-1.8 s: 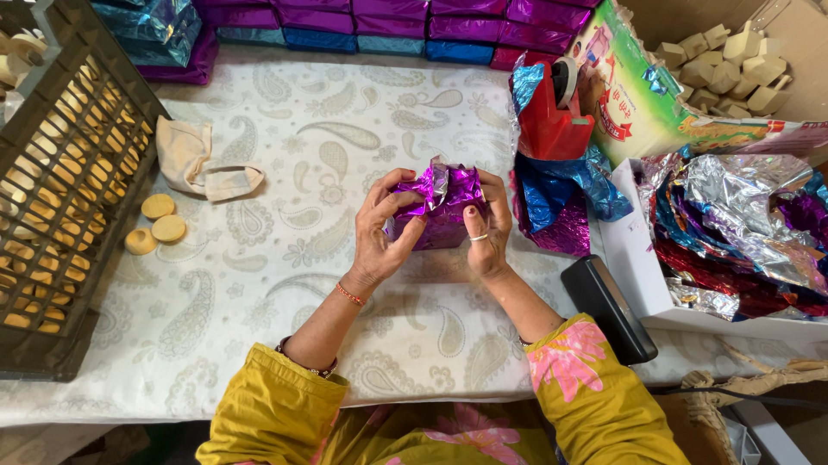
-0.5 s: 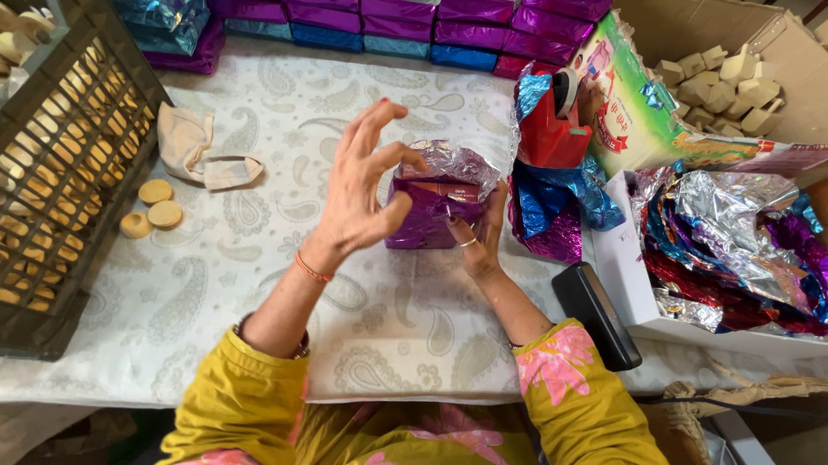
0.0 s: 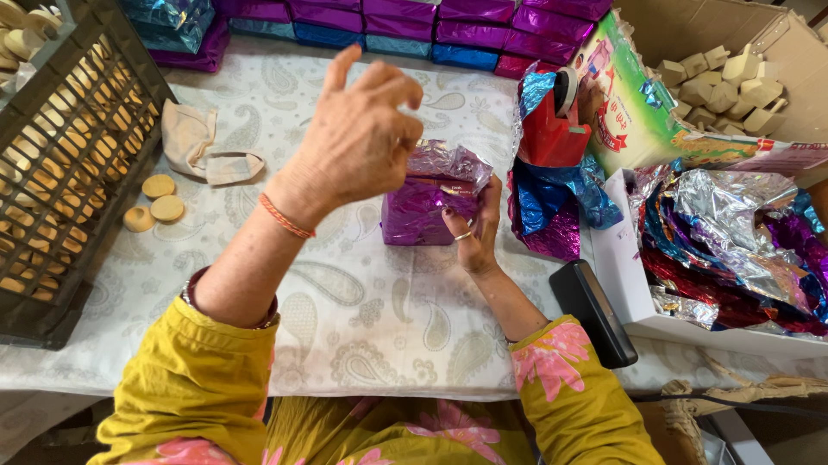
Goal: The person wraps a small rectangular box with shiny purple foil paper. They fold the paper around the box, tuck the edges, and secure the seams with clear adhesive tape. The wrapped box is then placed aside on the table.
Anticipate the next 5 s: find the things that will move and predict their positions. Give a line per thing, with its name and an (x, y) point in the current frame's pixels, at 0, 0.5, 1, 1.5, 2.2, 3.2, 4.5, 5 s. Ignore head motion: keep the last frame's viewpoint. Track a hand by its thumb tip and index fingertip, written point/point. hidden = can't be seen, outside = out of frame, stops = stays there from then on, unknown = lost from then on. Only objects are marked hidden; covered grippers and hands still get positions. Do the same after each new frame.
purple foil-wrapped box: (432, 204) (431, 200) (425, 196) (409, 195) (429, 197) (410, 203) stops
left hand: (399, 136)/(404, 153) (388, 198)/(380, 135) (419, 213)/(389, 165) (407, 195)/(368, 146) (446, 127)/(432, 134) (394, 209)/(399, 197) (407, 206)/(412, 192) (390, 217)/(404, 217)
right hand: (448, 213)/(471, 168) (469, 208)/(488, 164) (452, 210)/(477, 162) (424, 218)/(439, 178) (424, 216)/(438, 179) (445, 204)/(439, 191) (432, 211)/(434, 188) (439, 215)/(430, 215)

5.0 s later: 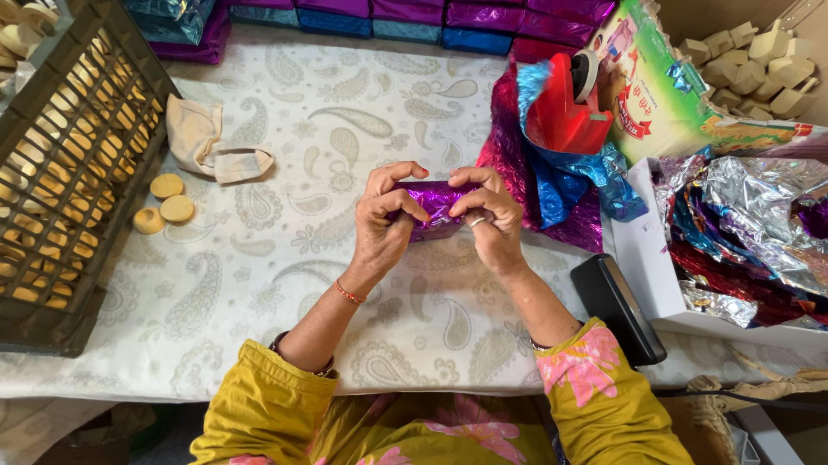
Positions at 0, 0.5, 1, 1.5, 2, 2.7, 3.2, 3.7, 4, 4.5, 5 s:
left hand: (409, 217)/(426, 217) (404, 227)/(420, 213) (417, 204)/(426, 179) (419, 199)/(427, 188) (418, 206)/(421, 202) (422, 215)/(423, 202) (421, 219)/(407, 161) (353, 184)/(270, 158) (395, 205)/(369, 155) (419, 214)/(427, 202) (421, 216)/(402, 173)
right hand: (461, 213)/(453, 215) (445, 212)/(455, 200) (450, 206)/(456, 179) (463, 201)/(464, 189) (461, 202)/(457, 198) stops

